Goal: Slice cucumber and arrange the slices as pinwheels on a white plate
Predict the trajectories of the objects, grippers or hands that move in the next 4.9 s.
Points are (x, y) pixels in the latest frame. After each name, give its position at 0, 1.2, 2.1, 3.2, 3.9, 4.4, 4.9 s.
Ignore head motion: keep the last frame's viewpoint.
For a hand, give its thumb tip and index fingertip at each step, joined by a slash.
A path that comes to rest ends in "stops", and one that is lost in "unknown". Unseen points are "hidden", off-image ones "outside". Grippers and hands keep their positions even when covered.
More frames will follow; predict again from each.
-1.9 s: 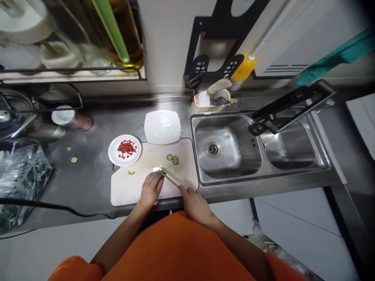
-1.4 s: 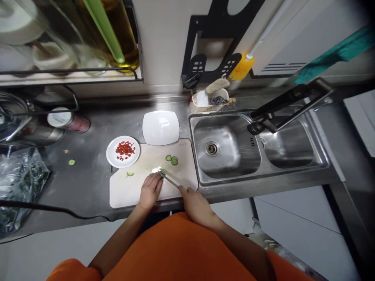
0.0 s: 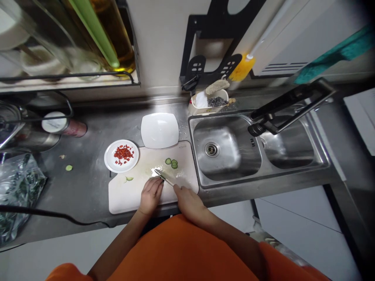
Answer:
steel kitchen knife: (168, 180) (174, 188) (171, 184) (172, 182) (173, 186) (170, 184) (163, 177)
right hand: (182, 193)/(176, 190) (190, 202)/(182, 198) (187, 198)/(180, 195) (189, 198)/(182, 195) (190, 201)/(183, 199) (187, 197)/(180, 196) (177, 189)/(172, 188)

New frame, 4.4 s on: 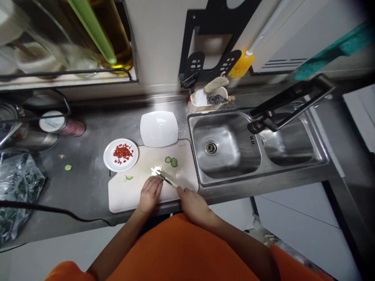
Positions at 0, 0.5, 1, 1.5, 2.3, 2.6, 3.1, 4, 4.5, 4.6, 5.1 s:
steel kitchen knife: (170, 183) (163, 176) (170, 177) (173, 184) (170, 183) (166, 179) (164, 175) (177, 174) (187, 176) (189, 181) (189, 185)
dark green cucumber piece: (161, 177) (161, 177) (161, 177) (161, 178) hidden hidden (161, 178) (118, 191) stops
left hand: (161, 184)/(163, 180) (161, 184)/(163, 179) (161, 184)/(163, 179) (161, 184)/(163, 180) (161, 184)/(163, 180) (161, 184)/(163, 180) (161, 185)/(163, 179) (164, 188)/(165, 178) (173, 175)/(175, 166) (171, 173)/(173, 166) (163, 162)/(163, 158)
right hand: (187, 195)/(180, 194) (177, 187)/(172, 186) (187, 194)/(180, 190) (190, 201)/(183, 198) (186, 196)/(180, 194) (181, 191)/(175, 190) (177, 188)/(172, 185) (188, 180)/(184, 174) (197, 183)/(192, 179) (202, 188)/(196, 183) (202, 195)/(195, 189)

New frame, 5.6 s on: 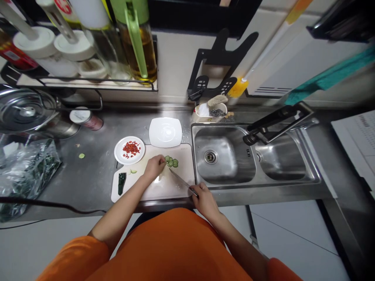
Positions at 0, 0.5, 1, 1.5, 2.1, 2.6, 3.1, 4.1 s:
steel kitchen knife: (185, 185) (177, 181) (169, 183) (167, 182) (167, 182) (173, 184) (176, 184) (176, 182)
round cucumber slice: hidden (159, 169) (158, 170) (158, 170) (158, 170) (159, 171) (160, 171) (145, 164)
left hand: (164, 163)/(165, 162) (156, 170)/(156, 167) (157, 172)/(157, 168) (157, 171)/(157, 168) (156, 172)/(157, 168) (154, 171)/(155, 172) (158, 170)/(158, 172) (165, 159)/(169, 153)
right hand: (195, 192)/(190, 188) (186, 192)/(182, 189) (180, 193)/(174, 188) (179, 193)/(172, 187) (177, 194)/(172, 187) (187, 200)/(180, 195) (190, 199)/(183, 193) (191, 197)/(183, 190)

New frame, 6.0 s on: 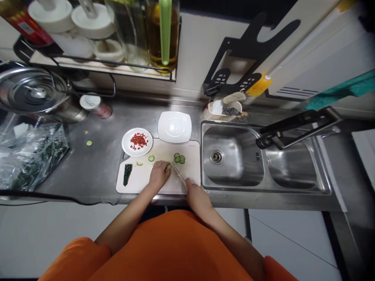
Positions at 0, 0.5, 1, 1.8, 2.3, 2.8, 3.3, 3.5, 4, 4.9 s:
round cucumber slice: (169, 166) (168, 166) (168, 167) (167, 166) (159, 162) (152, 158) stops
round cucumber slice: hidden hidden hidden hidden hidden (178, 159) (168, 163) stops
left hand: (169, 169)/(170, 164) (166, 170)/(166, 165) (167, 169)/(167, 165) (164, 166)/(164, 167) (157, 159)/(157, 156) (175, 160)/(180, 157) (167, 163)/(168, 163) (163, 164)/(165, 163) stops
right hand: (193, 191)/(187, 185) (190, 193)/(183, 186) (188, 192)/(182, 186) (196, 199)/(188, 194) (196, 198)/(188, 193) (196, 199)/(188, 192) (196, 197)/(188, 191) (195, 195)/(188, 189) (185, 190)/(180, 181) (183, 190)/(178, 184)

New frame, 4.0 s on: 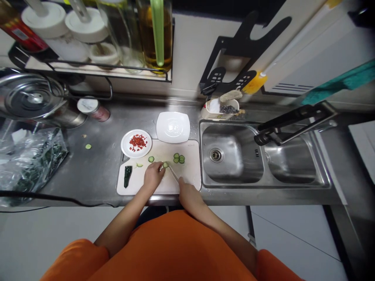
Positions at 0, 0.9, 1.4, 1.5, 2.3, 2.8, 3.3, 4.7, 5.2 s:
steel kitchen knife: (175, 175) (173, 176) (174, 176) (176, 179) (179, 179) (181, 181) (181, 181) (174, 176) (174, 175)
round cucumber slice: (166, 165) (165, 165) (166, 165) (165, 165) (151, 160) stops
round cucumber slice: (176, 160) (176, 160) (176, 160) (176, 160) (176, 160) (176, 160) (175, 161) (165, 164) (165, 164)
left hand: (163, 168)/(164, 164) (163, 167)/(164, 164) (163, 167)/(163, 165) (163, 167)/(163, 165) (148, 160)/(148, 159) (175, 161)/(177, 156) (172, 162)/(175, 162) (163, 167)/(164, 162) (163, 167)/(165, 163)
right hand: (186, 190)/(180, 181) (183, 189)/(178, 183) (185, 193)/(179, 185) (187, 195)/(181, 188) (193, 197)/(185, 189) (195, 198)/(187, 193) (196, 197)/(188, 191) (185, 189)/(179, 183) (185, 188)/(180, 183)

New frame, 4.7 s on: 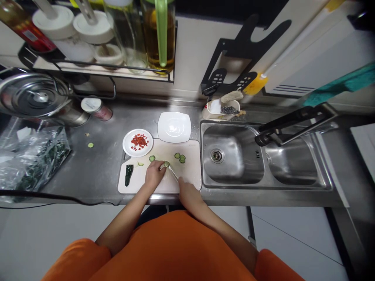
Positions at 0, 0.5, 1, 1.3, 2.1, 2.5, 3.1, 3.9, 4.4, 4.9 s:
steel kitchen knife: (175, 175) (175, 175) (175, 174) (174, 175) (180, 179) (180, 179) (180, 178) (183, 175) (178, 174) (176, 173)
round cucumber slice: (166, 164) (166, 164) (167, 164) (167, 164) (152, 158) stops
round cucumber slice: (177, 155) (177, 155) (177, 155) (177, 155) (177, 155) (178, 156) (174, 157) (167, 163) stops
left hand: (164, 167)/(165, 162) (164, 166)/(166, 162) (164, 166)/(166, 162) (164, 166)/(165, 162) (149, 159)/(150, 157) (175, 157)/(176, 151) (173, 157)/(174, 156) (166, 166)/(165, 162) stops
right hand: (185, 188)/(180, 182) (186, 187)/(180, 182) (185, 188)/(180, 182) (185, 188)/(180, 183) (194, 195)/(186, 189) (194, 195)/(186, 189) (194, 195)/(186, 188) (195, 191)/(189, 184) (189, 188)/(183, 179) (187, 187)/(182, 180)

